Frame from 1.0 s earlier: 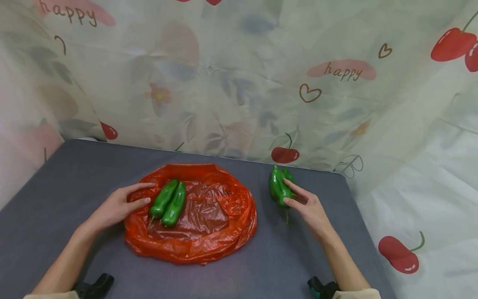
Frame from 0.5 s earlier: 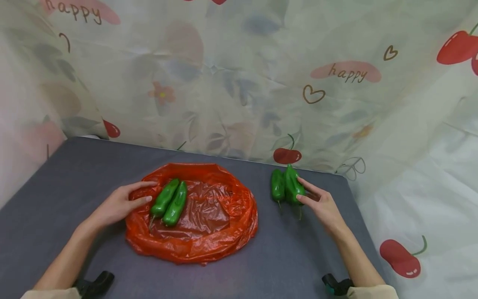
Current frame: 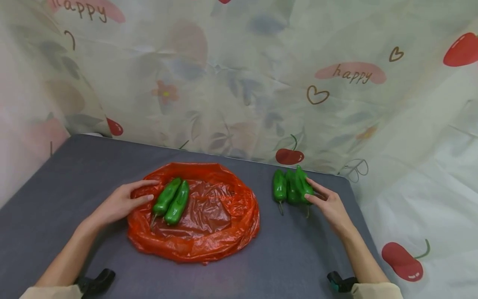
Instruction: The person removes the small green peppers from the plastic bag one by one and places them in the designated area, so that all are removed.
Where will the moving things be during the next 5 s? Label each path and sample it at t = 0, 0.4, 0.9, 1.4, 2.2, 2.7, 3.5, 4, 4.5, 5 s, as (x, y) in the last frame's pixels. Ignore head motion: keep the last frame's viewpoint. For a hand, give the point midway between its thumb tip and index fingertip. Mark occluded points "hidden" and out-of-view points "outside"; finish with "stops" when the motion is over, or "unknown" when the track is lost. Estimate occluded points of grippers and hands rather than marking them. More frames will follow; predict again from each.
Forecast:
right hand: (303, 185) (307, 184) (307, 185) (304, 187) (306, 186) (311, 185) (291, 187) (270, 188) (246, 191) (229, 195)

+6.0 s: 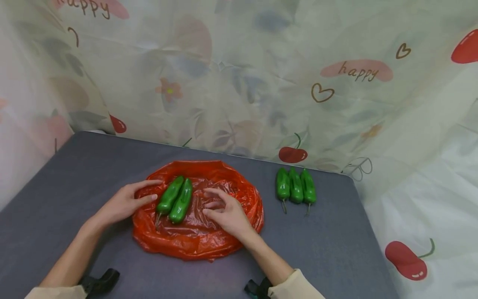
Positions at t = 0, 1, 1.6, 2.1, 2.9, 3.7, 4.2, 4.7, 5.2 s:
small green pepper: (182, 201) (182, 201) (181, 202) (182, 201) (186, 202) (195, 199) (206, 198) (220, 198) (235, 198)
right hand: (205, 198) (187, 204) (181, 203) (178, 202) (181, 205) (191, 201) (202, 201) (216, 201) (231, 201)

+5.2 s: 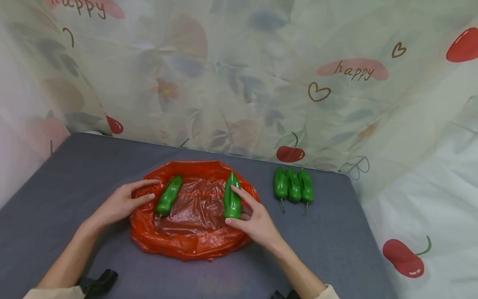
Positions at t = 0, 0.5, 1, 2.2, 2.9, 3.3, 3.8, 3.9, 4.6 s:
small green pepper: (233, 198) (248, 199) (265, 202) (289, 212) (294, 217) (289, 217) stops
right hand: (229, 201) (244, 202) (260, 206) (283, 216) (288, 220) (286, 221) (286, 222) (286, 222) (294, 217)

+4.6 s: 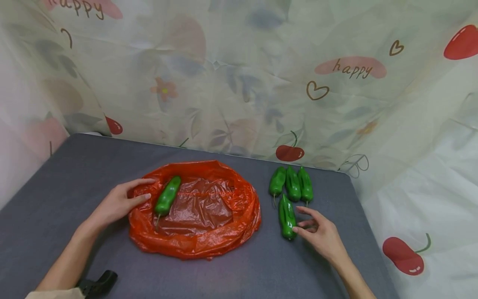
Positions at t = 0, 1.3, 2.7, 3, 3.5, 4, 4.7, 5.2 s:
right hand: (293, 215) (255, 200) (209, 198) (199, 200) (187, 200) (181, 200) (173, 199) (168, 198)

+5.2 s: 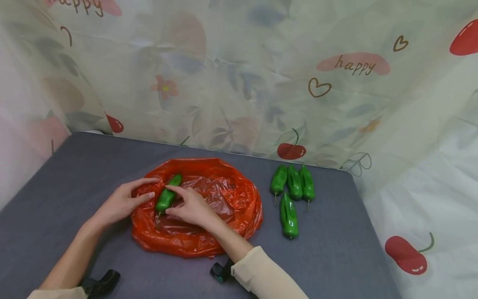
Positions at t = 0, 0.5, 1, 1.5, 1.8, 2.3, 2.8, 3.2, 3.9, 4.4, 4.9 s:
small green pepper: (168, 194) (168, 194) (168, 194) (168, 193) (168, 193) (173, 191) (182, 187) (191, 189) (203, 189) (213, 191) (230, 190)
right hand: (169, 197) (167, 195) (167, 194) (165, 193) (167, 193) (173, 192) (182, 189) (191, 190) (201, 189) (213, 192) (230, 192)

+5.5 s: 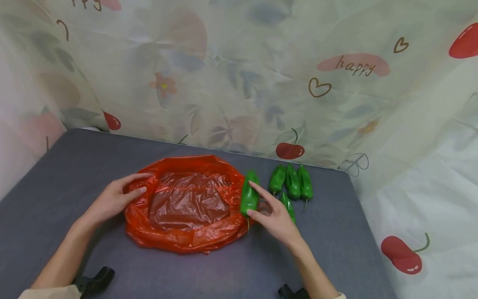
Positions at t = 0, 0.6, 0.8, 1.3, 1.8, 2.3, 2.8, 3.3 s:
small green pepper: (250, 194) (274, 195) (281, 196) (298, 202) (301, 210) (302, 215) stops
right hand: (249, 195) (271, 198) (279, 198) (294, 201) (296, 207) (298, 210) (298, 214) (296, 215)

